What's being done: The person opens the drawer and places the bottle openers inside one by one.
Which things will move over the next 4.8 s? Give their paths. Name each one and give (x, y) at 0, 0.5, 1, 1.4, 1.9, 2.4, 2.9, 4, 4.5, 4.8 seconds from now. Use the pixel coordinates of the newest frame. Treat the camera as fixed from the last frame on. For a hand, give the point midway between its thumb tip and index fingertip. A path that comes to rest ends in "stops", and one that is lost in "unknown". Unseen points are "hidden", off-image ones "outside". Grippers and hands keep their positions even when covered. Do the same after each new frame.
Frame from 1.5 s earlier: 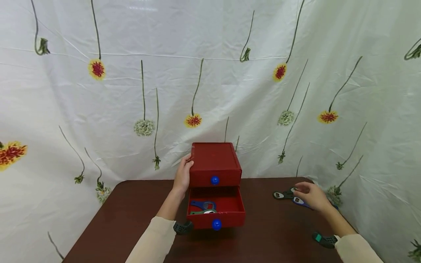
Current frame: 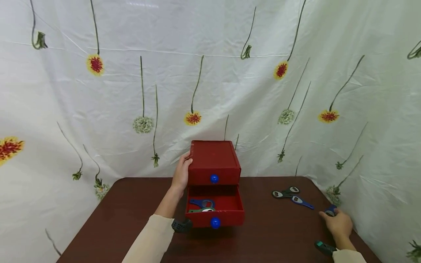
blue bottle opener: (331, 211) (330, 210) (324, 206) (312, 194) (293, 184) (274, 181) (256, 185) (226, 194) (223, 203) (223, 203)
right hand: (319, 211) (320, 212) (315, 206) (303, 195) (285, 186) (267, 182) (249, 187) (220, 196) stops

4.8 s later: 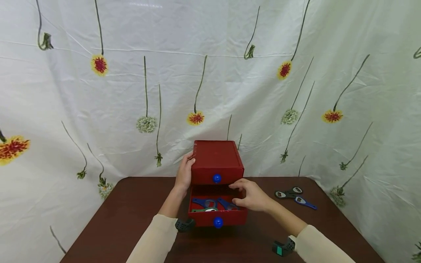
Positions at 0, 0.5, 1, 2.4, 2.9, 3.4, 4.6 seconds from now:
red drawer with blue knob: (218, 210) (218, 210) (218, 210) (218, 209) (217, 206) (217, 203) (217, 194)
right hand: (223, 194) (226, 193) (224, 202) (209, 223) (208, 220) (208, 214) (208, 199)

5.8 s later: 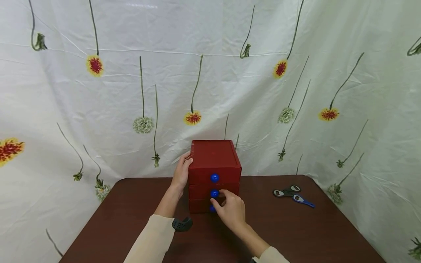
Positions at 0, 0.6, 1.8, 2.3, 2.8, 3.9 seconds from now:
red drawer with blue knob: (210, 207) (214, 206) (213, 209) (214, 211) (214, 214) (215, 218)
right hand: (206, 197) (205, 208) (203, 216) (204, 221) (204, 225) (204, 233)

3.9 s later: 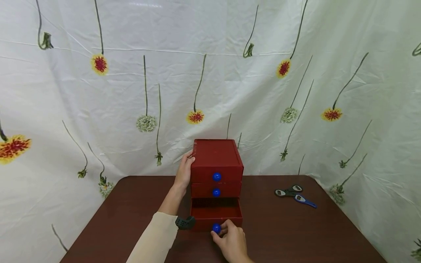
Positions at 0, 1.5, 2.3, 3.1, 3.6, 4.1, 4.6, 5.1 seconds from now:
right hand: (206, 231) (216, 218) (249, 186) (282, 179) (291, 190) (291, 196) (292, 198) (297, 196)

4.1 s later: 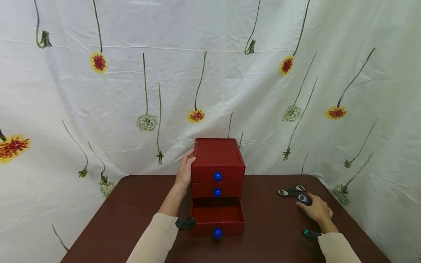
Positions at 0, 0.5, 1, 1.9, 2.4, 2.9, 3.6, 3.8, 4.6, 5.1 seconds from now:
blue bottle opener: (307, 200) (306, 202) (310, 199) (292, 189) (277, 189) (259, 193) (237, 198) (227, 201) (206, 203) (206, 219)
right hand: (294, 196) (295, 198) (300, 196) (280, 188) (264, 187) (246, 193) (224, 199) (215, 200) (194, 203) (193, 200)

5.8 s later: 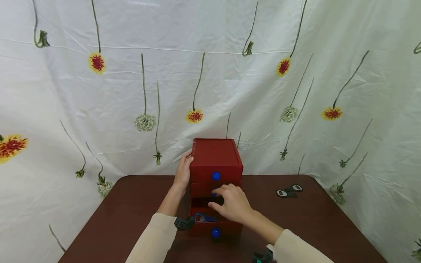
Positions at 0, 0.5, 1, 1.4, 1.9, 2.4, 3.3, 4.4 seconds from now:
black bottle opener: (286, 194) (286, 194) (286, 194) (286, 194) (286, 194) (285, 194) (284, 196) (265, 190)
right hand: (202, 199) (220, 194) (240, 186) (258, 180) (271, 184) (275, 193) (275, 195) (254, 189)

